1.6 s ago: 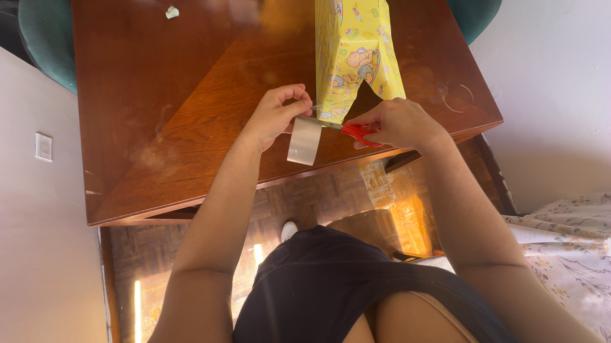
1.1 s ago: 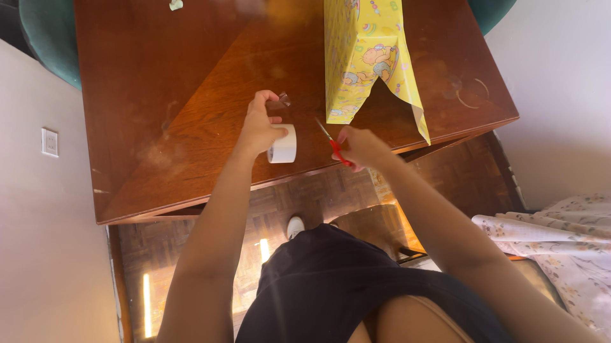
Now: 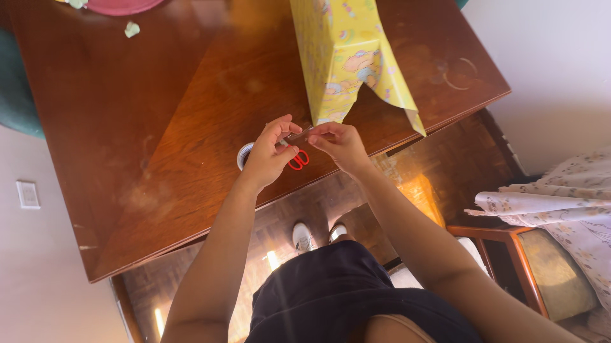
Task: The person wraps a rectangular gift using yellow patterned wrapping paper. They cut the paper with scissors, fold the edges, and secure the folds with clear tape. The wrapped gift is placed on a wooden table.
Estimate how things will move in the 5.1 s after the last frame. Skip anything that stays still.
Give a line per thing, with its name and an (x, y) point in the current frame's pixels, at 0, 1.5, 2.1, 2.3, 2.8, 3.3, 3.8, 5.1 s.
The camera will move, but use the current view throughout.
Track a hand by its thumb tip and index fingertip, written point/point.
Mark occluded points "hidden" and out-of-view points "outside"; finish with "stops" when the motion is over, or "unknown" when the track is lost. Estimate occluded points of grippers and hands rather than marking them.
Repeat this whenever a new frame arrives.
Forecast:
gift in yellow patterned wrapping paper: (344, 50) outside (365, 30) (385, 40) (410, 67) (440, 84) (445, 93) (439, 116)
piece of clear tape: (300, 134) outside (433, 28) (443, 43) (467, 109) (383, 98) (479, 124) (469, 212)
left hand: (297, 150)/(300, 131) (355, 6)/outside (340, 81)/(291, 69) (373, 116)/(319, 115) (412, 152)/(398, 145) (355, 128)/(368, 105) (339, 107)/(334, 79) (431, 186)/(447, 166)
right hand: (311, 139)/(311, 134) (365, 47)/(396, 2) (390, 70)/(428, 29) (405, 96)/(444, 59) (429, 144)/(467, 118) (364, 132)/(387, 106) (440, 146)/(468, 126) (434, 192)/(453, 214)

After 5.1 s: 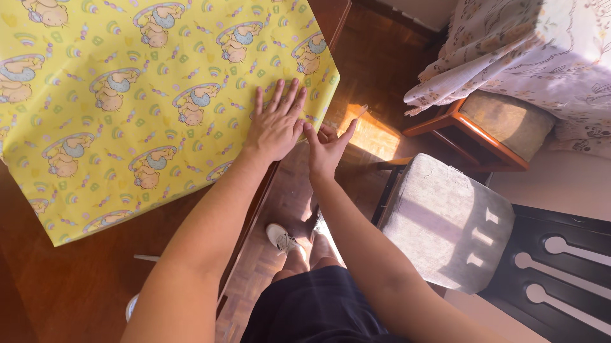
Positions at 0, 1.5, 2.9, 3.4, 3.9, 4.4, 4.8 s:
gift in yellow patterned wrapping paper: (153, 91) (153, 91) (153, 91) (153, 91) (153, 91) (166, 106) (160, 109)
piece of clear tape: (362, 111) (342, 108) (341, 108) (336, 95) (328, 97) hidden hidden
left hand: (303, 121)/(302, 86) (290, 111)/(281, 83) (299, 140)/(289, 101) (296, 137)/(286, 104) (292, 131)/(284, 103) (295, 143)/(294, 108) (292, 141)/(288, 119)
right hand: (309, 125)/(354, 121) (298, 136)/(339, 118) (306, 111)/(337, 114) (300, 112)/(333, 103) (292, 114)/(328, 105) (294, 118)/(315, 121) (292, 114)/(291, 118)

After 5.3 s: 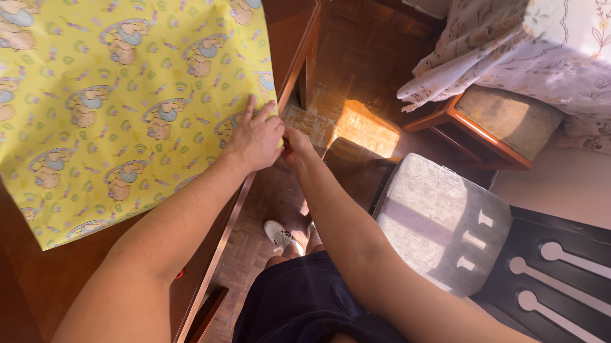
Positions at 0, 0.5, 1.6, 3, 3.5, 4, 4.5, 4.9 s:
gift in yellow patterned wrapping paper: (136, 110) (90, 102) outside (151, 106) (50, 126) (52, 152) (61, 148) (65, 141)
piece of clear tape: hidden hidden hidden (372, 97) (312, 93) (234, 89) (251, 86) (251, 88)
left hand: (281, 149)/(276, 129) (282, 146)/(276, 114) (284, 104)/outside (278, 159)/(273, 125) (231, 143)/(235, 122) (104, 189)/(94, 191) (144, 167)/(145, 161) (147, 147)/(149, 149)
right hand: (281, 121)/(274, 123) (287, 102)/(299, 98) (297, 25)/(312, 15) (346, 101)/(371, 93) (240, 130)/(243, 94) (222, 136)/(237, 94) (240, 130)/(258, 93) (240, 133)/(258, 95)

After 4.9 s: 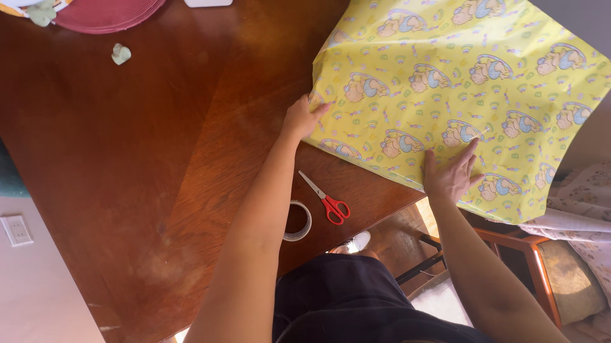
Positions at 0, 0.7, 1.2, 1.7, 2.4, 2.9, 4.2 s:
gift in yellow patterned wrapping paper: (449, 100) (467, 82) (460, 89) (442, 94) (460, 99) (430, 102) (383, 138)
piece of clear tape: (484, 131) (450, 83) (452, 80) (451, 83) (458, 86) (572, 102) (610, 125)
left hand: (330, 105)/(314, 103) (336, 41)/(328, 30) outside/(354, 8) outside outside (394, 134)/(401, 93) (223, 30)/(230, 49)
right hand: (427, 153)/(482, 140) (397, 115)/(447, 92) (398, 113)/(448, 91) (398, 112)/(447, 92) (402, 118)/(456, 95) (491, 129)/(566, 111) (572, 128)/(584, 126)

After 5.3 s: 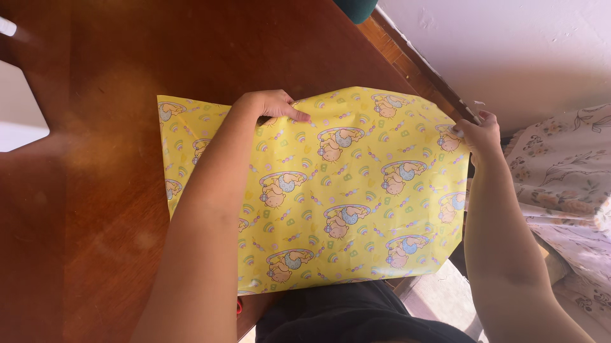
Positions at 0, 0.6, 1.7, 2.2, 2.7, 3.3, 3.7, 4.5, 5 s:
gift in yellow patterned wrapping paper: (320, 191) (317, 195) (300, 218) (292, 218) (292, 228) (263, 225) (246, 214) (271, 253) (313, 202)
piece of clear tape: (478, 105) (482, 97) (327, 69) (304, 93) (300, 118) (305, 133) (305, 134) (310, 93) (493, 125)
left hand: (307, 124)/(295, 120) (305, 131)/(290, 127) (288, 147)/(283, 118) (280, 143)/(285, 142) (281, 170)/(282, 176) (269, 219)/(276, 216) (273, 245)/(276, 232) (257, 160)/(254, 145) (181, 156)/(144, 143)
right hand: (457, 128)/(481, 113) (458, 124)/(482, 107) (354, 133)/(338, 73) (340, 139)/(320, 92) (338, 180)/(316, 122) (351, 208)/(315, 133) (371, 220)/(314, 133) (332, 151)/(329, 87) (453, 141)/(490, 126)

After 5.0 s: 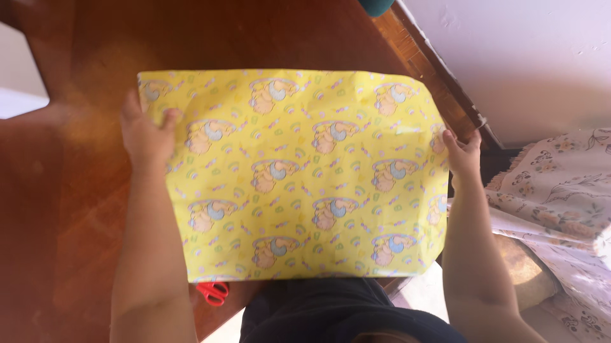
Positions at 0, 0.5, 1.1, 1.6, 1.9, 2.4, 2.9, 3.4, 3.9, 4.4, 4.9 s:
gift in yellow patterned wrapping paper: (301, 174) (314, 156) (324, 145) (329, 144) (321, 138) (303, 146) (301, 152) (306, 152) (302, 150) (313, 150) (311, 143)
piece of clear tape: (481, 121) (477, 96) (516, 61) (519, 45) (517, 37) (478, 36) (374, 46) (367, 54) (452, 60) (469, 65) (478, 83)
left hand: (175, 111)/(138, 92) (159, 95)/(174, 103) (166, 92)/(150, 92) (228, 78)/(198, 51) (357, 127)/(366, 52) (350, 127)/(363, 57) (340, 121)/(343, 70) (341, 99)/(342, 76) (283, 93)/(273, 77) (165, 112)/(171, 126) (152, 87)/(165, 96)
right hand: (442, 132)/(479, 123) (455, 101)/(474, 100) (487, 78)/(516, 66) (494, 65)/(521, 51) (485, 60)/(513, 45) (451, 73)/(482, 46) (377, 102)/(387, 51) (376, 101)/(376, 54) (425, 78)/(455, 65) (450, 90)/(465, 72) (460, 95)/(475, 93)

